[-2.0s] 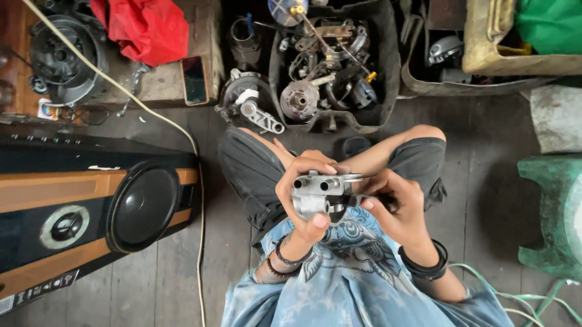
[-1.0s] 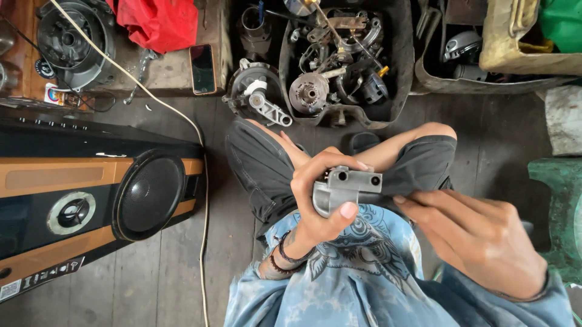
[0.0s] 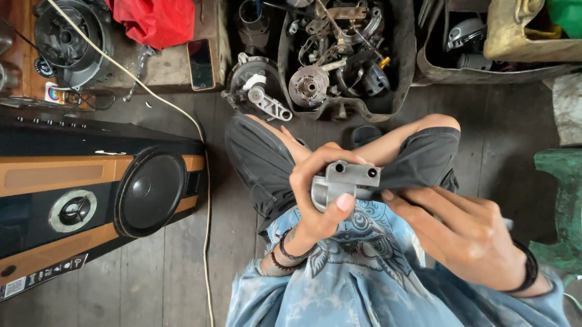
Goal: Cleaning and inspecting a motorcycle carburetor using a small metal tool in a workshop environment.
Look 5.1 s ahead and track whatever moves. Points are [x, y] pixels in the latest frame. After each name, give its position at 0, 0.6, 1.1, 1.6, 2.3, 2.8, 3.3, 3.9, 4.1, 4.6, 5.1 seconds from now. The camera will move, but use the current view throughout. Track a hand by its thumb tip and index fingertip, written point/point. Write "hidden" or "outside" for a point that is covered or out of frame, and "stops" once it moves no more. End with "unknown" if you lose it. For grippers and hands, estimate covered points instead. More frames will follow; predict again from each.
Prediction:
silver metal carburetor part: [340, 184] [339, 182] [316, 181] [331, 184] [333, 183] [344, 186] [331, 180] [322, 186] [326, 175] [350, 169] [342, 172]
small dark cleaning brush: [386, 194] [380, 192] [393, 190] [377, 196] [377, 205] [376, 214] [394, 211] [423, 188] [382, 196] [382, 184] [382, 198]
left hand: [350, 200]/[359, 163] [337, 191]/[356, 154] [297, 181]/[315, 146] [329, 192]/[347, 157] [328, 191]/[349, 155] [348, 197]/[367, 163] [330, 192]/[351, 155] [324, 196]/[344, 162] [325, 181]/[341, 148] [358, 174]/[363, 147] [340, 179]/[357, 147]
right hand: [406, 223]/[391, 198] [396, 201]/[398, 200] [419, 202]/[418, 201] [396, 208]/[396, 202] [396, 213]/[397, 208] [393, 219]/[389, 207] [405, 213]/[399, 214] [429, 205]/[424, 190] [384, 206]/[385, 197] [381, 191]/[390, 188] [385, 202]/[395, 197]

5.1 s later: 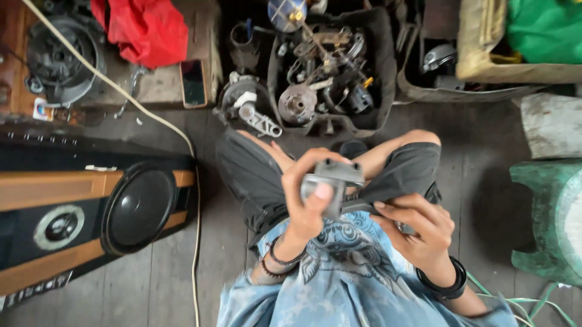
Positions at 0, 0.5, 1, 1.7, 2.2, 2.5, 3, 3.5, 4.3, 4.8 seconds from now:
silver metal carburetor part: [329, 184] [325, 190] [345, 193] [325, 164] [321, 171] [322, 197] [326, 238] [314, 212] [307, 164] [301, 164]
small dark cleaning brush: [369, 209] [368, 198] [377, 202] [370, 198] [373, 201] [362, 211] [360, 224] [356, 217] [347, 189] [345, 192]
left hand: [327, 191]/[343, 161] [328, 189]/[342, 167] [361, 197]/[362, 174] [294, 155]/[328, 135] [339, 200]/[319, 141] [354, 234]/[317, 163] [362, 269]/[324, 206] [335, 243]/[305, 173] [330, 185]/[307, 142] [316, 182]/[294, 138]
right hand: [373, 213]/[382, 208] [375, 196]/[375, 199] [369, 200]/[370, 206] [380, 210]/[377, 198] [389, 223]/[382, 205] [373, 229]/[371, 220] [371, 245]/[370, 239] [366, 236]/[364, 231] [356, 204]/[354, 199] [355, 207]/[354, 203]

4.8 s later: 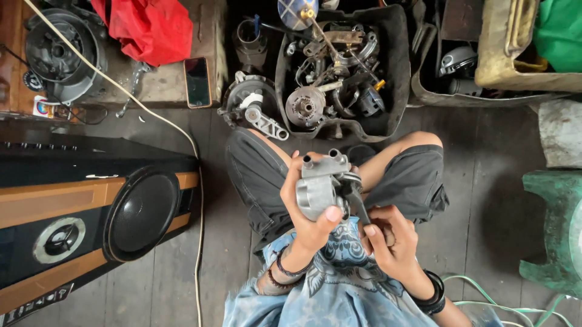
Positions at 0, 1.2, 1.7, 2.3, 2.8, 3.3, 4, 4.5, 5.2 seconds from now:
silver metal carburetor part: [323, 188] [325, 177] [330, 190] [321, 189] [343, 192] [336, 194] [334, 196] [348, 204] [343, 200]
small dark cleaning brush: [361, 209] [377, 207] [372, 204] [397, 215] [380, 214] [375, 231] [363, 233] [385, 212] [364, 240]
left hand: [339, 210]/[316, 158] [344, 209]/[322, 135] [366, 217]/[335, 163] [284, 177]/[324, 136] [320, 172]/[341, 147] [312, 178]/[329, 162] [298, 177]/[327, 152] [326, 181]/[370, 154] [311, 170]/[353, 156]
right hand: [370, 225]/[370, 221] [391, 223]/[383, 218] [385, 210]/[374, 212] [412, 215]/[390, 212] [388, 231]/[389, 212] [377, 237]/[369, 219] [369, 246]/[370, 232] [387, 221]/[385, 204] [373, 238]/[365, 236]

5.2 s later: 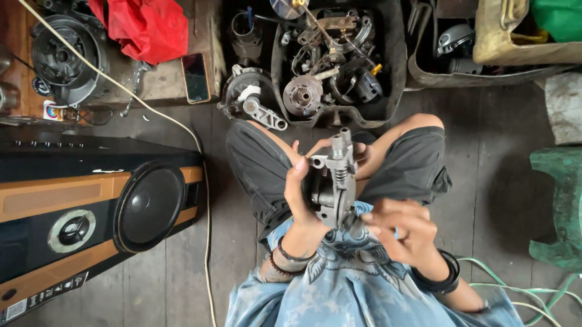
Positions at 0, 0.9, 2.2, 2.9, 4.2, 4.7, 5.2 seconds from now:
silver metal carburetor part: [335, 184] [331, 181] [324, 182] [306, 181] [352, 181] [356, 181] [358, 183]
small dark cleaning brush: [358, 223] [370, 190] [357, 195] [364, 192] [403, 173] [416, 143] [422, 140]
left hand: [301, 157]/[342, 141] [301, 163]/[340, 139] [348, 191]/[307, 150] [312, 198]/[285, 142] [345, 180]/[346, 135] [360, 192]/[355, 138] [362, 196]/[364, 151]
right hand: [367, 221]/[359, 220] [374, 195]/[370, 185] [361, 201]/[363, 195] [371, 196]/[366, 189] [388, 195]/[389, 161] [386, 188]/[400, 152] [386, 180]/[403, 162]

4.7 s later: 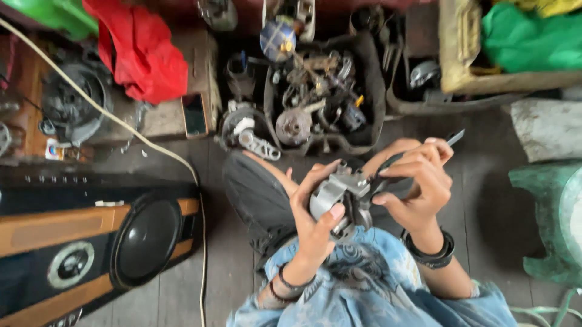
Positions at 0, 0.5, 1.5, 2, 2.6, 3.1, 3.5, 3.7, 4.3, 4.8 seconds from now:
silver metal carburetor part: [340, 200] [343, 202] [349, 203] [349, 209] [336, 204] [336, 209] [331, 206] [335, 202] [323, 198] [337, 213]
small dark cleaning brush: [391, 163] [398, 161] [383, 203] [391, 201] [370, 205] [371, 215] [366, 217] [367, 209] [360, 222] [370, 208]
left hand: [343, 208]/[338, 162] [347, 213]/[348, 173] [350, 216]/[355, 174] [348, 219]/[357, 179] [321, 193]/[340, 162] [314, 184]/[340, 162] [315, 187]/[321, 159] [316, 185]/[330, 164] [301, 195]/[320, 175] [325, 216]/[335, 194]
right hand: [367, 204]/[379, 173] [369, 199]/[384, 182] [374, 217]/[385, 200] [380, 217]/[387, 200] [372, 231]/[375, 211] [374, 217]/[363, 211] [366, 219]/[366, 222] [368, 212]/[371, 216] [358, 226]/[361, 235] [371, 212]/[372, 225]

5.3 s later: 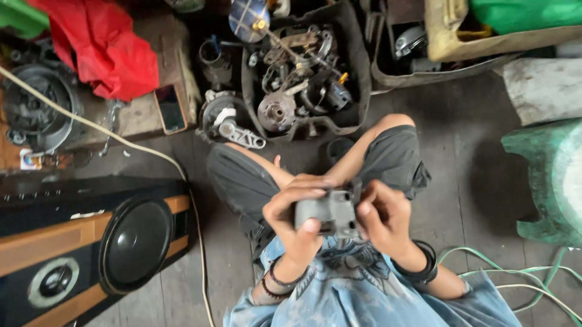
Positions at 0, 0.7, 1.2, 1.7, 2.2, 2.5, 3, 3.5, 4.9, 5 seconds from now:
silver metal carburetor part: [327, 213] [291, 180] [302, 184] [310, 187] [302, 190] [312, 194] [285, 189] [303, 199] [318, 202] [316, 204]
small dark cleaning brush: [358, 193] [338, 219] [349, 209] [352, 211] [345, 209] [349, 224] [331, 227] [345, 190] [349, 195] [349, 198]
left hand: [317, 219]/[323, 193] [254, 161]/[277, 142] [270, 168]/[303, 149] [269, 160]/[293, 152] [258, 175]/[305, 157] [285, 180]/[315, 165] [237, 171]/[279, 159] [255, 159]/[302, 162] [289, 171]/[324, 164] [290, 173]/[324, 163]
right hand: [361, 203]/[364, 213] [339, 226]/[348, 231] [343, 211]/[350, 213] [346, 212]/[359, 210] [343, 210]/[353, 212] [345, 226]/[361, 225] [327, 227]/[335, 225] [354, 201]/[350, 198] [353, 205]/[356, 198] [351, 208]/[353, 200]

